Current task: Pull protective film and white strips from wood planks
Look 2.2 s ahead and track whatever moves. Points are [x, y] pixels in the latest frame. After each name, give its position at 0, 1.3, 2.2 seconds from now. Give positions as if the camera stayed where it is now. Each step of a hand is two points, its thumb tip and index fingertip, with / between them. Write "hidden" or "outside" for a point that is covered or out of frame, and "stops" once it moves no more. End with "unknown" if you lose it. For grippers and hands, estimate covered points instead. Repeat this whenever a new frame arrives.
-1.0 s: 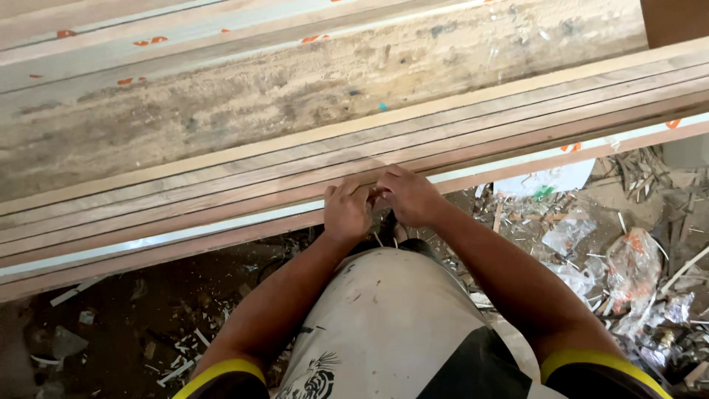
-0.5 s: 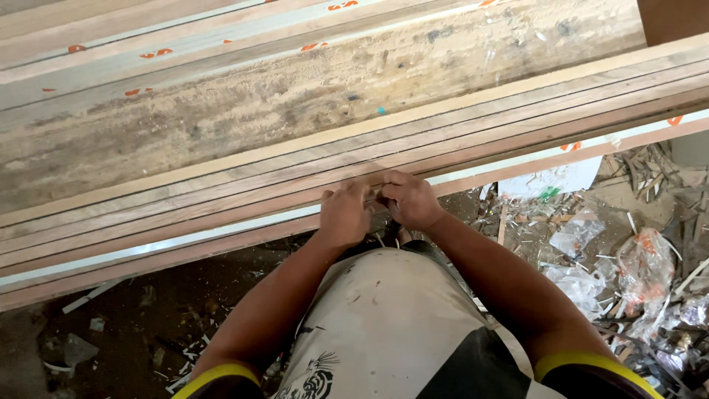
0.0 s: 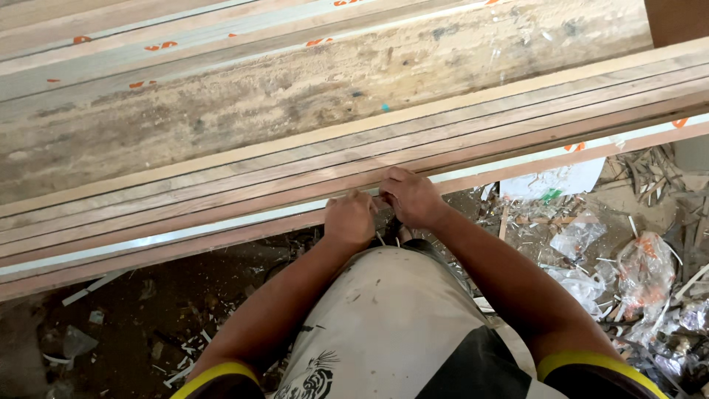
thin strip of protective film: [377, 199] [489, 164] [474, 179]
left hand: [373, 208]/[370, 208] [398, 194]/[400, 186] [420, 188]/[418, 179]
right hand: [384, 195]/[384, 195] [477, 165]/[482, 159] [472, 187]/[478, 193]

